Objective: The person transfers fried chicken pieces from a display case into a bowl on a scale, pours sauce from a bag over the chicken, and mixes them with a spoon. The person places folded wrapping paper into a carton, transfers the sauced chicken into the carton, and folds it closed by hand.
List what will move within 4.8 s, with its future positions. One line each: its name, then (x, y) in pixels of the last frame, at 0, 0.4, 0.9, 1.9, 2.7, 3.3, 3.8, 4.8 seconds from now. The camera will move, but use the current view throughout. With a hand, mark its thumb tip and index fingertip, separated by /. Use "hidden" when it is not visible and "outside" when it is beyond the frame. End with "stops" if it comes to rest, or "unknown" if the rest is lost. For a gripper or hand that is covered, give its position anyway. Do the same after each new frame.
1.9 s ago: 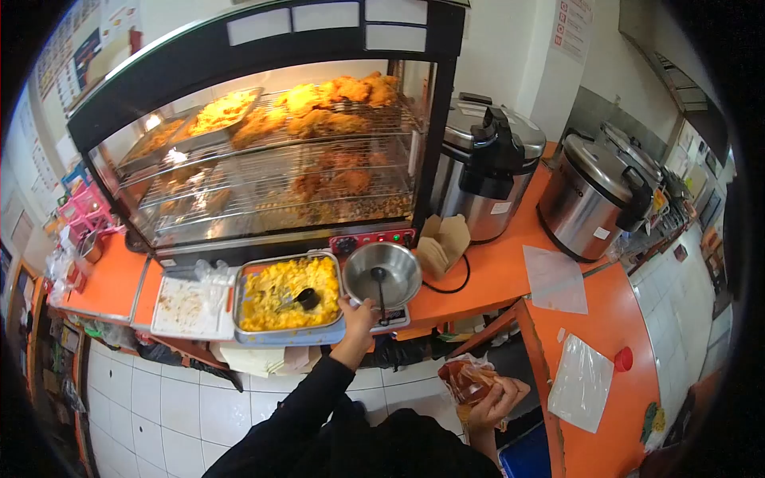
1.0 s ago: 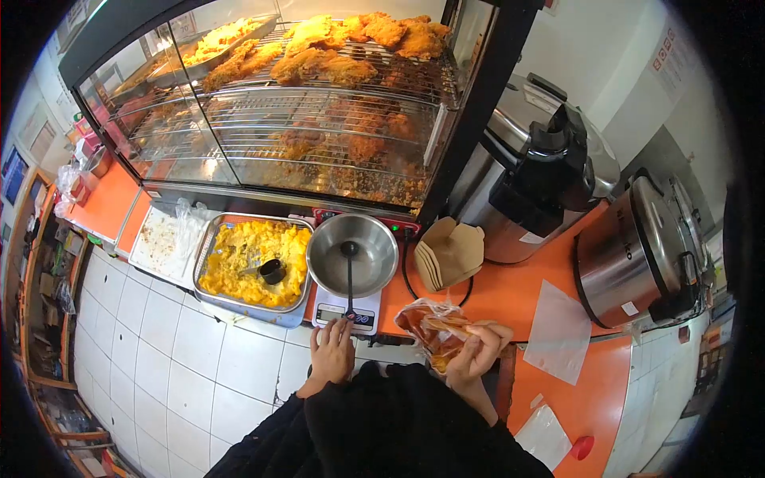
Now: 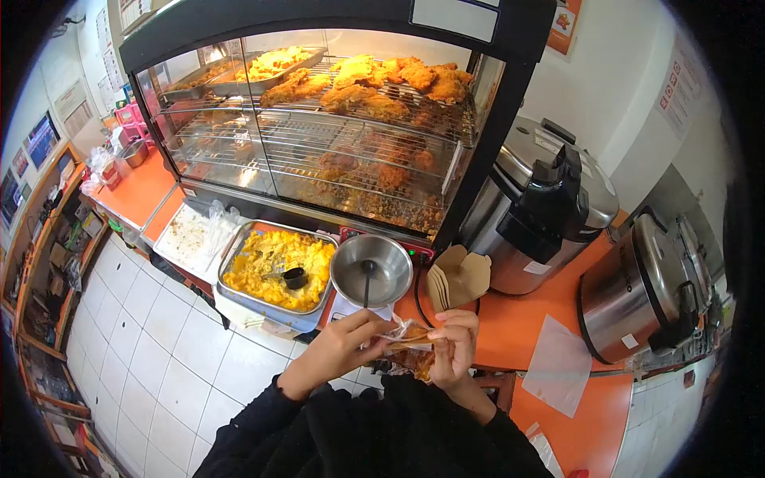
clear plastic bag of red sauce: (410, 350) (403, 330) (385, 315) (432, 281) (234, 242) (170, 228) (179, 232) (179, 232)
left hand: (385, 345)/(392, 329) (369, 311)/(371, 306) (353, 287)/(359, 285) (348, 304)/(351, 299) (224, 284)/(215, 264) (159, 242)/(156, 235) (198, 232)/(196, 221) (154, 173)/(151, 151)
right hand: (434, 335)/(433, 333) (485, 323)/(478, 316) (467, 330)/(461, 284) (508, 266)/(493, 260) (412, 306)/(410, 302) (207, 243)/(204, 233) (205, 236)/(209, 234) (171, 145)/(181, 130)

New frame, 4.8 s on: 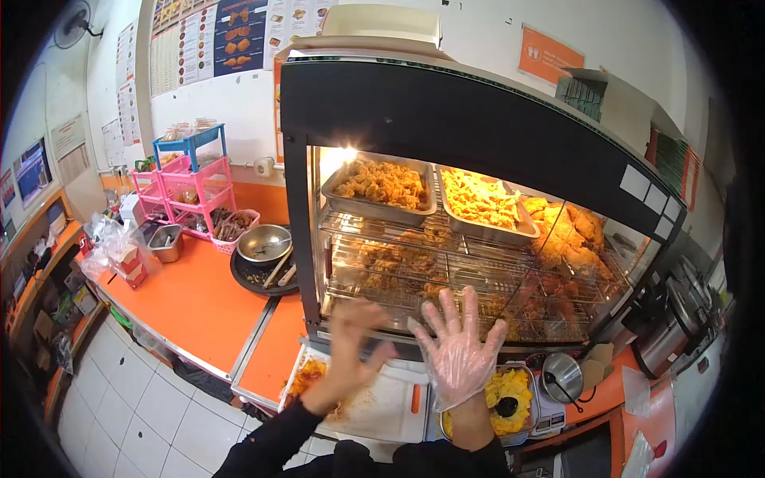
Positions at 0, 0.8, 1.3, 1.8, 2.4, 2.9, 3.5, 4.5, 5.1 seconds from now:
sliding glass door with red handle: (424, 263) hidden hidden hidden (511, 283) stops
handful of fried chicken pieces: hidden hidden (375, 188) (391, 181) (397, 211) (569, 363) (556, 372) stops
left hand: (390, 347)/(374, 309) (385, 342)/(390, 312) (242, 401)/(249, 394) (239, 381)/(247, 379) (280, 385)/(285, 380) (410, 405)/(411, 405) (485, 421)/(482, 421) stops
right hand: (506, 323)/(466, 290) (342, 188)/(351, 174) (384, 155)/(389, 141) (385, 160)/(388, 141) (405, 247)/(409, 228) (574, 367)/(580, 357) (573, 376)/(575, 366) (579, 363)/(579, 358) (581, 365)/(578, 358)

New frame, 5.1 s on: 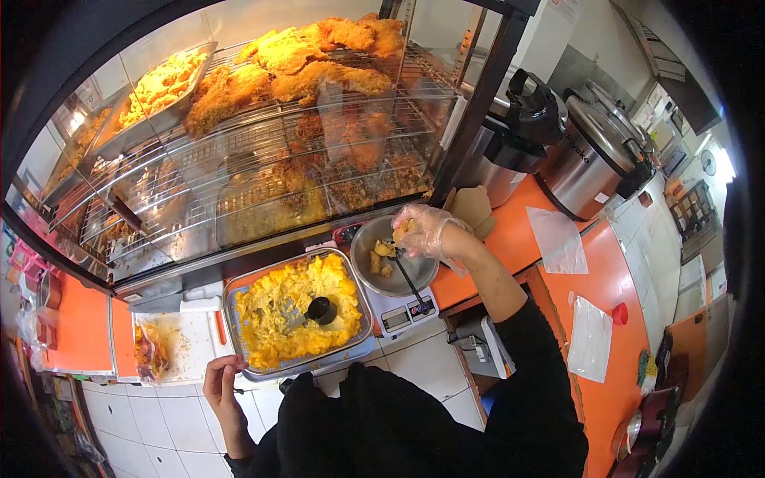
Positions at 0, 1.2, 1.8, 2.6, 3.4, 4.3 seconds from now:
left hand: (228, 365)/(235, 363) (424, 336)/(422, 307) (274, 413)/(290, 401) (110, 300)/(111, 285) (113, 312)/(115, 299) (127, 359)/(128, 348)
right hand: (401, 240)/(396, 228) (438, 258)/(440, 244) (167, 302)/(157, 288) (106, 75)/(118, 52) (100, 70)/(112, 45) (42, 226)/(33, 212)

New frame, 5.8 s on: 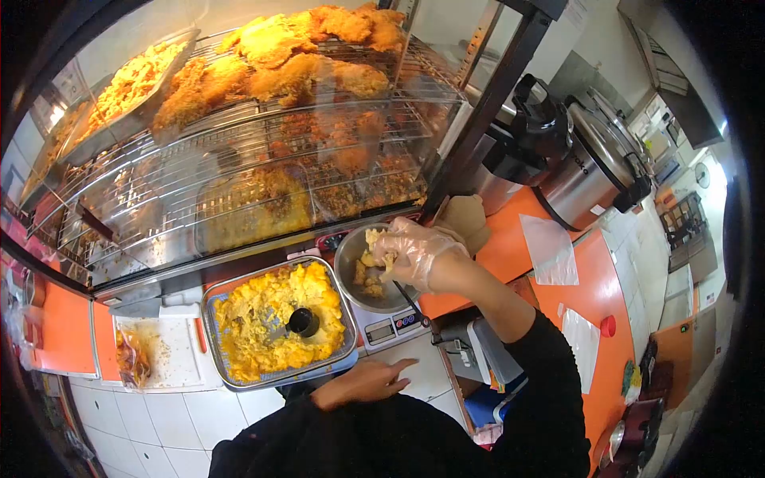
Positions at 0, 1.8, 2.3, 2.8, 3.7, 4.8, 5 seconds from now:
sliding glass door with red handle: (167, 179) (167, 179) (167, 179) (167, 179) (167, 179) (157, 181) (134, 203)
handful of fried chicken strips: (379, 246) hidden (375, 269) stops

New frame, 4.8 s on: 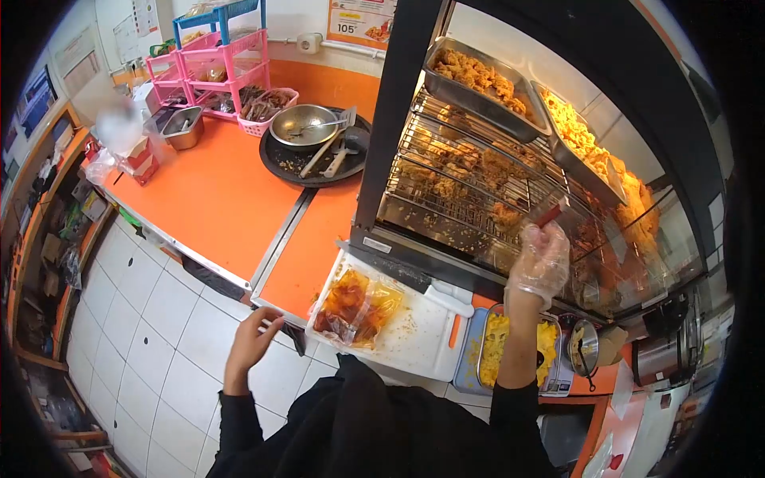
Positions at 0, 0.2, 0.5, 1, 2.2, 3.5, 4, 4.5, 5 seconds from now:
clear plastic bag of red sauce: (356, 308) (356, 308) (360, 308) (380, 299) (599, 390) (610, 341) (615, 340) (611, 337) (615, 332)
sliding glass door with red handle: (580, 233) (552, 225) (511, 211) (487, 181) stops
left hand: (283, 322)/(280, 319) (323, 318)/(310, 310) (326, 312)/(319, 307) (349, 305)/(350, 303) (595, 397)/(594, 397) (595, 387)/(593, 397) stops
right hand: (534, 229)/(546, 224) (495, 223)/(509, 205) (441, 215)/(457, 184) (430, 249)/(459, 203) (600, 403)/(618, 390) (623, 350)/(625, 342) (626, 347)/(631, 337) (623, 339)/(625, 339) (629, 334)/(631, 333)

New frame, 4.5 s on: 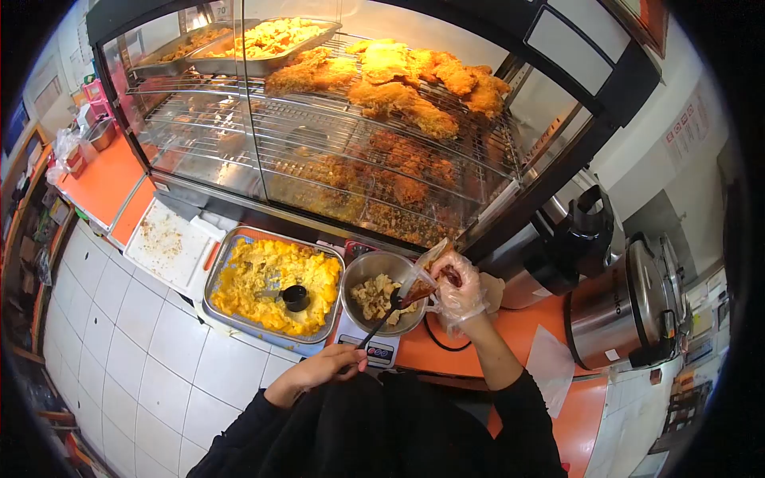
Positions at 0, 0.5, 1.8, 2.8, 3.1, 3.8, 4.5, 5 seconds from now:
clear plastic bag of red sauce: (433, 278) (434, 268) (444, 271) (448, 264) (448, 273) (453, 273) (443, 293) (446, 262)
black long-handled spoon: (382, 319) (384, 318) (382, 318) (375, 310) (362, 308) (358, 287) (354, 305) hidden
left hand: (364, 351)/(362, 370) (362, 351)/(359, 369) (357, 357)/(355, 374) (350, 355)/(345, 363) (317, 343)/(316, 338) (300, 319)/(305, 312) (315, 327)/(309, 319) (339, 342)/(343, 352)
right hand: (440, 278)/(436, 275) (445, 267)/(443, 263) (455, 263)/(462, 249) (446, 254)/(454, 244) (457, 251)/(454, 246) (469, 252)/(463, 250) (457, 252)/(439, 250) (440, 252)/(457, 234)

